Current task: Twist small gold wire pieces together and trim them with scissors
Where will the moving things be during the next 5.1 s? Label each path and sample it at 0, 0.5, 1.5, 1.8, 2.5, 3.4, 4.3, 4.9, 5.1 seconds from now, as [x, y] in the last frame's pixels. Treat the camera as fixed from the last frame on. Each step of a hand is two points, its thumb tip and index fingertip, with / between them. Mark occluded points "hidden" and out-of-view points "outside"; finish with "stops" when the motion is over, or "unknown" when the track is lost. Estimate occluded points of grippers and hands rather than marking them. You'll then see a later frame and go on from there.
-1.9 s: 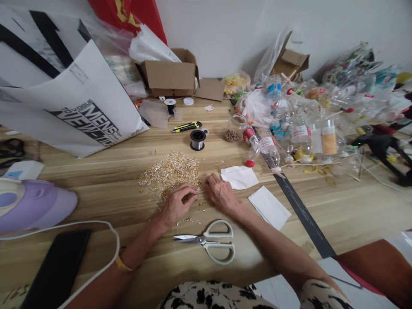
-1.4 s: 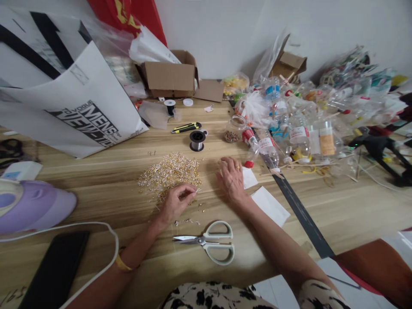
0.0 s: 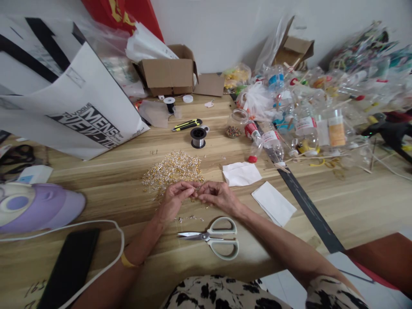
left hand: [195, 191]/[193, 192] [197, 195]/[197, 196] [198, 192]/[195, 192] [196, 193]/[197, 192] [200, 201]/[203, 205] [198, 197]/[198, 196] stops
right hand: [197, 198]/[199, 196] [198, 202]/[207, 192] [203, 193]/[202, 195] [205, 192]/[202, 190] [208, 188]/[208, 190] [203, 193]/[204, 196] [202, 195]/[202, 196] stops

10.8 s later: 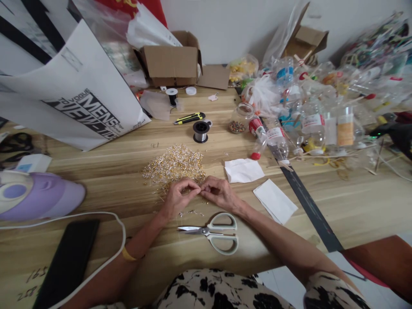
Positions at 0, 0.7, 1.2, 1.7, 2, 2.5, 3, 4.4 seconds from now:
right hand: [201, 193]/[199, 194] [202, 189]/[204, 191] [204, 186]/[207, 189] [204, 186]/[207, 189] [204, 186]/[206, 189] [203, 188]/[205, 190] [201, 189]/[201, 190] [201, 189]/[201, 191]

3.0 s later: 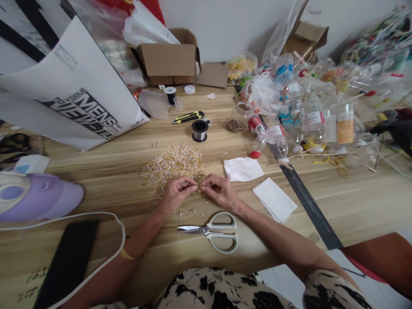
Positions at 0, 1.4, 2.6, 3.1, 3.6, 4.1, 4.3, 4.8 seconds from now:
left hand: [199, 187]/[197, 187] [199, 188]/[198, 187] [198, 190]/[199, 191] [201, 196]/[203, 201] [201, 196]/[204, 200] [202, 196]/[204, 201] [202, 196]/[204, 200] [200, 192]/[203, 197]
right hand: [200, 188]/[200, 190] [200, 188]/[200, 190] [202, 186]/[202, 188] [211, 185]/[204, 185] [211, 193]/[207, 189] [209, 192]/[207, 194] [208, 191]/[206, 193] [207, 189]/[204, 191]

